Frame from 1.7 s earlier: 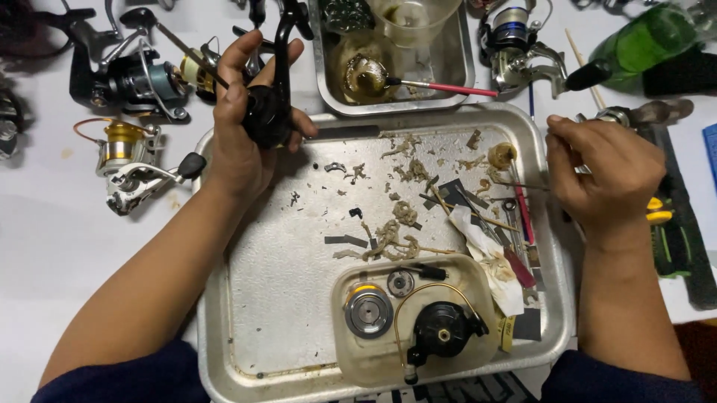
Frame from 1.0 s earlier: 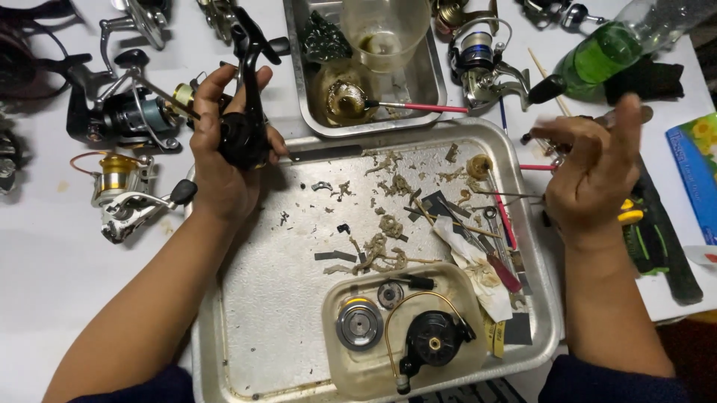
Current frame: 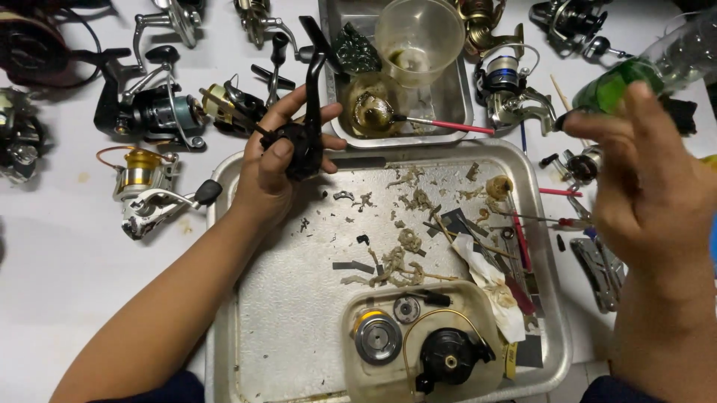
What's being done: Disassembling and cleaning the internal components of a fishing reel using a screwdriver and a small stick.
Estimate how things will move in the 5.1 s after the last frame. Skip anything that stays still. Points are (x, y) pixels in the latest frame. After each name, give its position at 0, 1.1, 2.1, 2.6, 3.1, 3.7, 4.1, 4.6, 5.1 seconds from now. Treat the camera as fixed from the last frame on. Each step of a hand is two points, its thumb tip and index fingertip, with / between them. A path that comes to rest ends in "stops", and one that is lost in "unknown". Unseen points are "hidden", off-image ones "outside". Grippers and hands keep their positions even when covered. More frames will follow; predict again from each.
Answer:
black fishing reel body: (300, 148) (317, 152) (329, 151) (325, 150) (326, 151) (329, 154) (345, 163) (355, 182) (357, 176)
left hand: (291, 144)/(307, 91) (302, 147)/(321, 96) (315, 147)/(322, 95) (328, 159)/(308, 91) (327, 165)/(308, 92) (329, 166)/(312, 95) (347, 192)/(314, 98) (353, 207)/(332, 107) (357, 213)/(357, 125)
right hand: (615, 141)/(646, 84) (323, 195)/(323, 124) (332, 182)/(328, 127) (340, 175)/(327, 130) (341, 177)/(329, 125) (343, 181)/(331, 129) (362, 184)/(345, 139) (375, 195)/(360, 157) (368, 208)/(359, 159)

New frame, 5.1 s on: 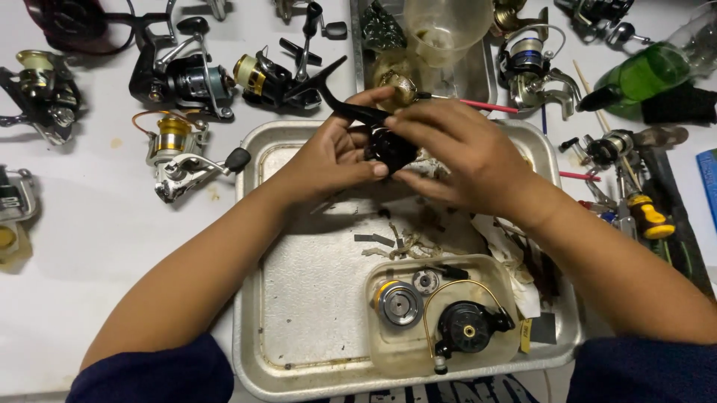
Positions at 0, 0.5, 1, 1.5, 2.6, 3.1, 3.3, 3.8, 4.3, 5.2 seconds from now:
black fishing reel body: (389, 143) (383, 139) (385, 155) (390, 176) (393, 162) (395, 167) (396, 170) (395, 171) (393, 174) (399, 182)
small gold and black reel cap: hidden (419, 135) (421, 158) (429, 180) (426, 158) (427, 173) (428, 178) (428, 178) (429, 181) (430, 188)
left hand: (389, 176)/(389, 94) (386, 180)/(393, 99) (396, 184)/(406, 141) (398, 195)/(415, 163) (386, 181)/(399, 163) (387, 183)/(400, 171) (391, 188)/(405, 171) (392, 191)/(405, 166) (400, 202)/(401, 170) (402, 208)/(412, 177)
right hand: (396, 176)/(392, 125) (416, 157)/(410, 128) (419, 174)/(428, 152) (429, 186)/(434, 166) (426, 179)/(424, 145) (428, 181)/(420, 158) (429, 183)/(422, 163) (434, 183)/(423, 163) (427, 199)/(429, 172) (423, 213)/(430, 179)

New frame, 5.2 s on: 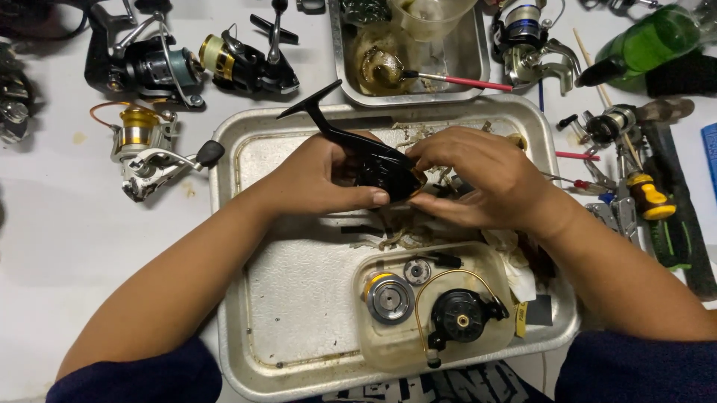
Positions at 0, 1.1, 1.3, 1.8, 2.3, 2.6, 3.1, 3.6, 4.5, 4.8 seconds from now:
black fishing reel body: (383, 170) (380, 162) (382, 162) (384, 156) (373, 139) (371, 136) (363, 126) (338, 105) (284, 93) (330, 118)
small gold and black reel cap: (418, 177) (416, 167) (419, 165) (423, 159) (424, 155) (437, 164) (441, 175) (484, 134) (362, 189) (429, 257)
left hand: (386, 200)/(399, 165) (396, 185)/(392, 174) (396, 184)/(394, 172) (389, 178)/(387, 163) (381, 164)/(371, 154) (377, 155)/(368, 149) (356, 146)/(353, 137) (343, 121)/(338, 113) (280, 90)/(302, 92) (329, 114)/(331, 104)
right hand: (410, 203)/(417, 166) (418, 179)/(416, 172) (417, 175)/(420, 173) (419, 173)/(424, 168) (430, 165)/(435, 135) (446, 179)/(443, 136) (453, 180)/(437, 149) (492, 147)/(488, 110) (371, 199)/(358, 183) (439, 264)/(426, 253)

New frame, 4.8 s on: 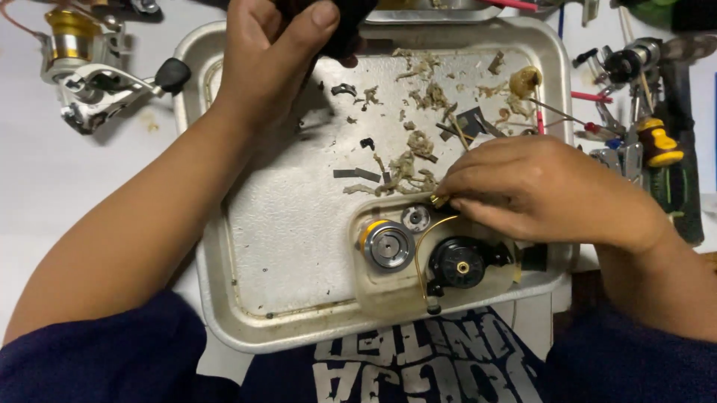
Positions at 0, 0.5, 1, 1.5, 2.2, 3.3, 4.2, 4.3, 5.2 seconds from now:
black fishing reel body: (334, 20) (357, 20) (352, 6) (345, 6) (376, 5) (392, 63) (400, 69) (396, 62) outside
left hand: (335, 10)/(334, 2) (356, 27)/(355, 8) (355, 30)/outside (349, 30)/outside (391, 70)/outside (417, 98)/(431, 22) (415, 130)/(432, 28) (415, 124)/(429, 17) (374, 36)/(362, 16)
right hand: (455, 208)/(439, 196) (540, 163)/(524, 163) (671, 105)/(654, 77) (643, 127)/(621, 107) (598, 87)/(606, 74) (436, 73)/(467, 46) (433, 91)/(472, 61) (440, 91)/(466, 51) (536, 189)/(525, 161)

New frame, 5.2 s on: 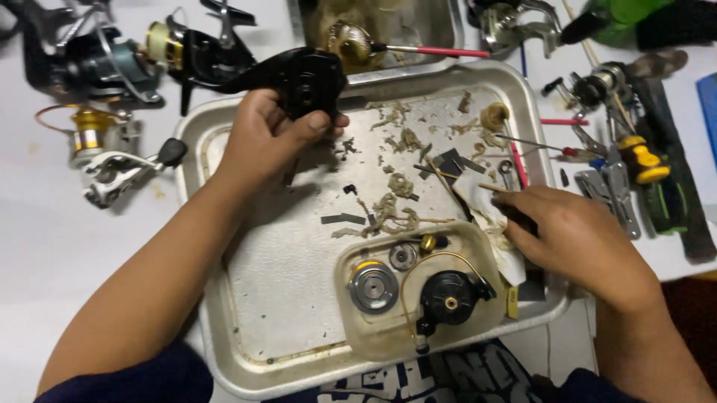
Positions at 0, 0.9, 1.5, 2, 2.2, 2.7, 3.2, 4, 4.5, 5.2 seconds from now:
black fishing reel body: (305, 81) (331, 114) (337, 120) (338, 132) (338, 134) (339, 144) (338, 160) (345, 176) (351, 185) (346, 195)
screwdriver with dark red handle: hidden (484, 147) (474, 154) (473, 165) (473, 165) (469, 169) (469, 176) (495, 114) (476, 117) (461, 128)
left hand: (325, 117)/(321, 96) (334, 141)/(304, 148) (344, 150)/(342, 151) (346, 159)/(362, 120) (346, 162)/(363, 123) (349, 171)/(370, 128) (346, 187)/(372, 143) (360, 216)/(348, 209) (359, 224)/(349, 220) (356, 234)/(380, 188)
right hand: (510, 225)/(498, 198) (474, 148)/(452, 131) (461, 157)/(440, 138) (448, 165)/(433, 152) (450, 164)/(435, 151) (443, 171)/(430, 158) (438, 174)/(426, 167) (471, 115)/(461, 115) (452, 110)/(440, 136) (449, 139)/(435, 141)

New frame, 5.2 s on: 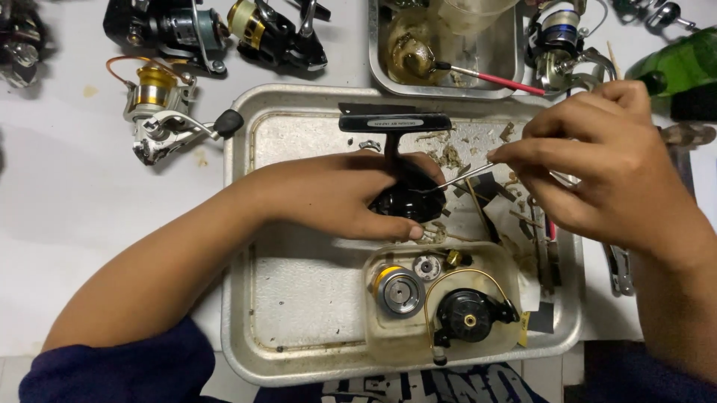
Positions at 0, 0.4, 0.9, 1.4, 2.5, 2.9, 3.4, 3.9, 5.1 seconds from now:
black fishing reel body: (409, 195) (414, 202) (420, 206) (408, 162) (400, 181) (400, 172) (401, 168) stops
screwdriver with dark red handle: (527, 152) (512, 151) (510, 157) (563, 163) (541, 267) (534, 297) stops
black reel side cover: hidden hidden hidden hidden (410, 188) (498, 166) (514, 153) (507, 160) (501, 165)
left hand: (420, 233)/(438, 194) (399, 236)/(421, 225) (412, 232)/(461, 181) (399, 152)/(441, 127) (391, 134)/(409, 177) (389, 132)/(430, 141) stops
right hand: (513, 160)/(500, 159) (495, 163)/(485, 159) (496, 172)/(483, 163) (570, 170)/(552, 153) (406, 211)/(403, 157) (516, 192)/(498, 138) (554, 146)/(501, 119) (538, 157)/(498, 148) (532, 155)/(483, 157)

